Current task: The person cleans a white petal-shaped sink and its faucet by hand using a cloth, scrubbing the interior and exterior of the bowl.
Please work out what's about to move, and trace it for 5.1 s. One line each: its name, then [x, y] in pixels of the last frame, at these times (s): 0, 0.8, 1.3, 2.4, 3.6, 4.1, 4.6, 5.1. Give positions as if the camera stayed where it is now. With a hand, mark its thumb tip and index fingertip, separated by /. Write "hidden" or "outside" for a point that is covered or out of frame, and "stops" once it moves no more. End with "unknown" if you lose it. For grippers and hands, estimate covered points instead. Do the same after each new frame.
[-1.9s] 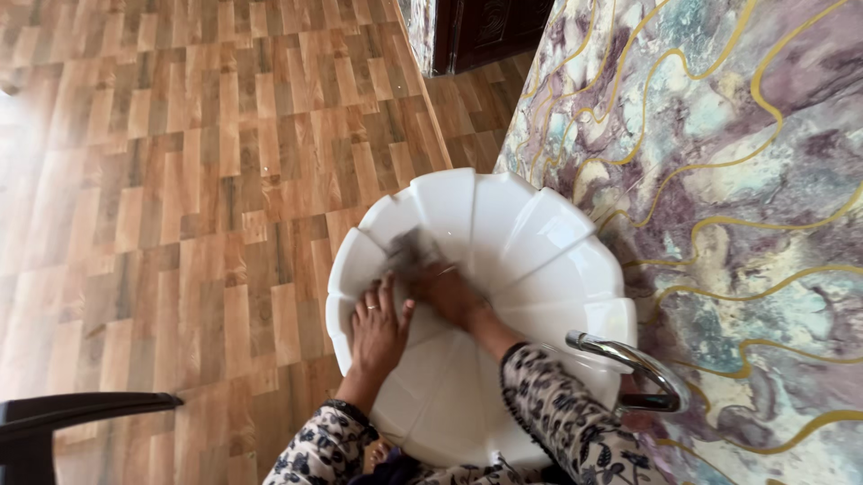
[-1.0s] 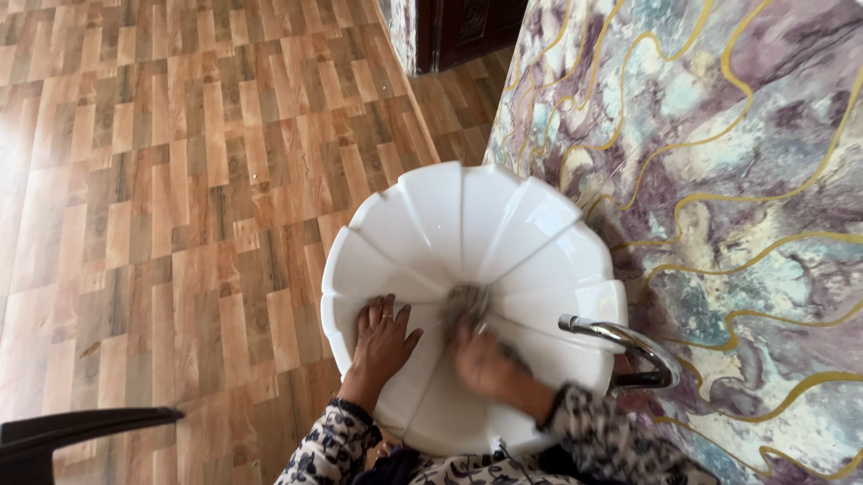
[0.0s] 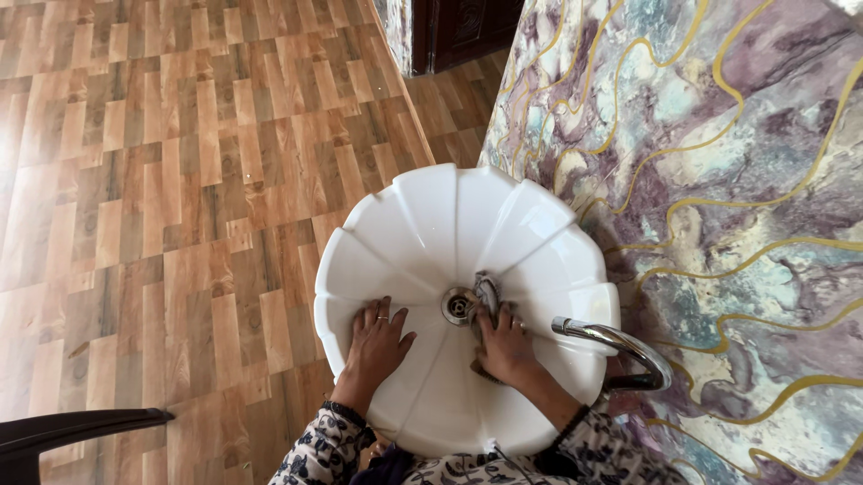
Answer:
grey striped cloth: [487, 304] [446, 385] [459, 371] [447, 337] [495, 328] [477, 314] [491, 276] [512, 264]
left hand: [413, 333]/[402, 307] [486, 387]/[471, 343] [482, 423]/[481, 391] [461, 343]/[466, 315] [502, 330]/[491, 331] [494, 280]/[490, 287] [502, 210]/[487, 214] [490, 297]/[479, 294]
right hand: [478, 355]/[481, 313] [494, 307]/[495, 300] [533, 374]/[526, 364] [532, 363]/[527, 359] [541, 371]/[535, 366] stops

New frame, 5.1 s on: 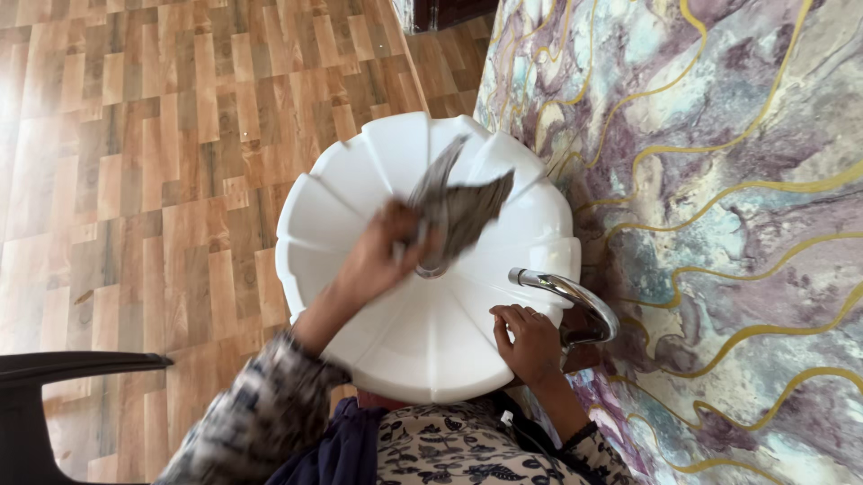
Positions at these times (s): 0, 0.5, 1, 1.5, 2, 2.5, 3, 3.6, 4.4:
grey striped cloth: [456, 209] [428, 297] [415, 287] [380, 209] [440, 266] [440, 266] [444, 261] [431, 298] [449, 273]
left hand: [431, 241]/[424, 240] [435, 267]/[428, 257] [385, 252]/[361, 221] [374, 219]/[384, 161] [411, 324]/[404, 326] [429, 284]/[419, 282] [436, 275]/[438, 266] [377, 329]/[363, 305] [384, 283]/[364, 260]
right hand: [497, 318]/[494, 312] [500, 318]/[494, 314] [502, 315]/[496, 309] [504, 319]/[498, 312] [502, 311]/[497, 303] [484, 331]/[479, 308] [486, 322]/[471, 303] [492, 343]/[489, 331] [412, 294]/[403, 272]

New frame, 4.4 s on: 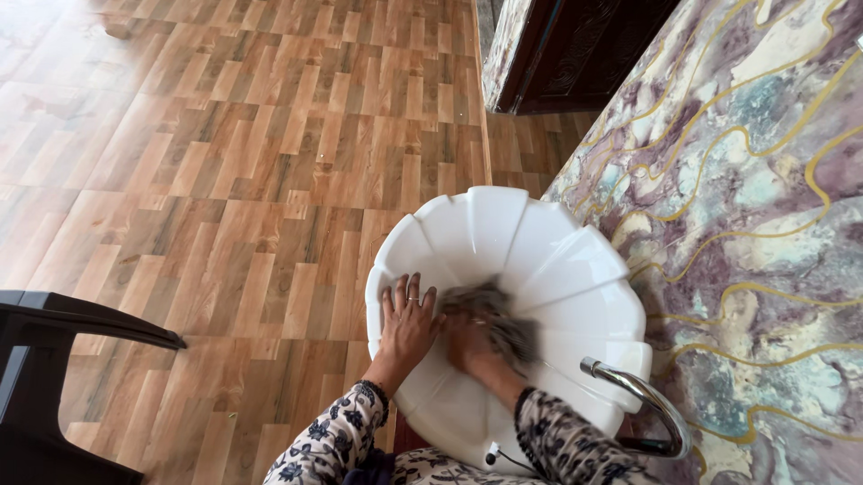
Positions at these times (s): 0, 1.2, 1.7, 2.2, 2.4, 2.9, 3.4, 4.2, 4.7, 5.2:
grey striped cloth: [491, 323] [494, 316] [519, 343] [531, 352] [426, 343] [457, 366] [467, 343] [444, 342] [459, 327] [461, 315]
left hand: [442, 315]/[430, 287] [451, 322]/[439, 288] [447, 316]/[440, 293] [451, 319]/[445, 296] [448, 327]/[452, 314] [439, 353]/[453, 326] [427, 351]/[437, 336] [433, 378]/[444, 365] [446, 373]/[468, 347] [448, 359]/[475, 330]
right hand: [450, 333]/[446, 309] [457, 339]/[459, 310] [466, 361]/[480, 335] [502, 358]/[512, 350] [420, 374]/[422, 363] [419, 397]/[423, 390] [438, 377]/[445, 347] [431, 400]/[450, 381] [445, 372]/[468, 344] [446, 367]/[464, 341]

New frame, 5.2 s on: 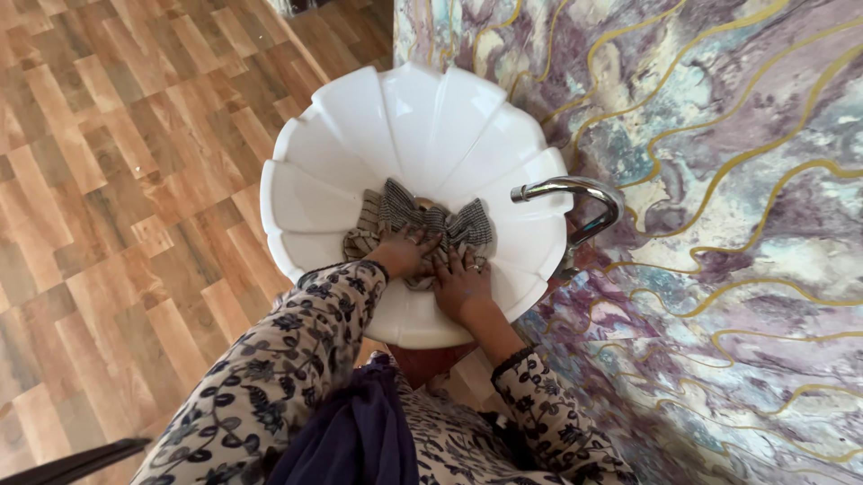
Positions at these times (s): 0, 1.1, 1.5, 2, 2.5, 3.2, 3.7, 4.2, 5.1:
grey striped cloth: [421, 229] [350, 163] [388, 224] [454, 227] [465, 133] [445, 147] [368, 185] [475, 251] [405, 248]
left hand: [431, 272]/[439, 236] [359, 185]/[359, 157] [397, 244]/[399, 210] [453, 270]/[466, 250] [503, 170]/[496, 134] [474, 180]/[480, 156] [396, 214]/[390, 183] [473, 292]/[489, 265] [426, 267]/[427, 238]
right hand: [435, 277]/[436, 248] [422, 309]/[431, 289] [426, 305]/[432, 287] [424, 310]/[430, 294] [431, 303]/[433, 284] [432, 302]/[428, 291] [431, 304]/[429, 289] [427, 310]/[426, 303] [423, 315]/[420, 302]

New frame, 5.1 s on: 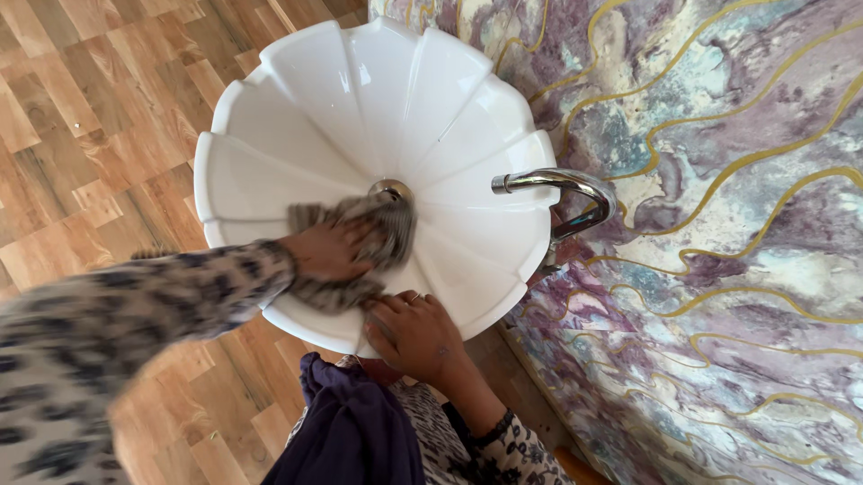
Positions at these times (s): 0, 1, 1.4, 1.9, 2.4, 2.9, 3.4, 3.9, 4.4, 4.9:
grey striped cloth: [359, 245] [379, 217] [377, 240] [376, 234] [369, 241] [346, 274] [380, 237] [360, 294] [448, 204] [401, 225]
left hand: [380, 267]/[384, 233] [401, 233]/[388, 210] [393, 267]/[398, 237] [387, 267]/[390, 236] [390, 262]/[386, 227] [361, 300]/[372, 283] [388, 271]/[390, 247] [384, 277]/[390, 258] [318, 225]/[311, 204] [307, 219]/[308, 204]
right hand: [372, 329]/[370, 312] [381, 320]/[381, 309] [383, 320]/[382, 311] [382, 318]/[384, 310] [381, 309]/[390, 296] [381, 320]/[384, 297] [376, 322]/[384, 301] [373, 323]/[384, 273] [433, 202]/[456, 180] [413, 245]/[408, 232]

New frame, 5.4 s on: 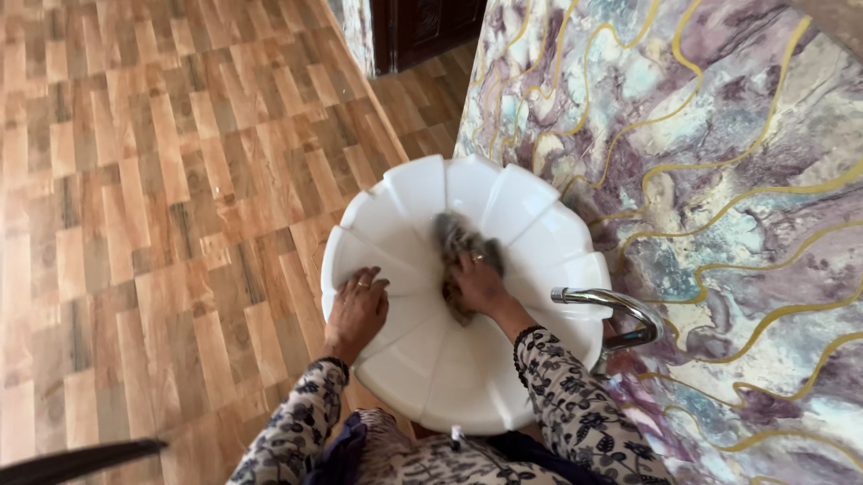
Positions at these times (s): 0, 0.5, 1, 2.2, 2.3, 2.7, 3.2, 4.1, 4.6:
grey striped cloth: [464, 256] [525, 213] [412, 251] [396, 361] [416, 367] [409, 354] [417, 302] [468, 331] [453, 351]
left hand: [384, 295]/[386, 285] [389, 290]/[392, 283] [391, 289]/[380, 267] [378, 296]/[369, 260] [374, 298]/[371, 263] [373, 294]/[372, 270] [371, 291]/[370, 272] [371, 277]/[370, 266] [371, 280]/[371, 270]
right hand: [460, 296]/[454, 271] [508, 234]/[512, 213] [432, 279]/[428, 260] [384, 346]/[375, 308] [419, 376]/[396, 341] [415, 372]/[390, 345] [435, 346]/[406, 330] [500, 362]/[464, 342] [453, 377]/[450, 363]

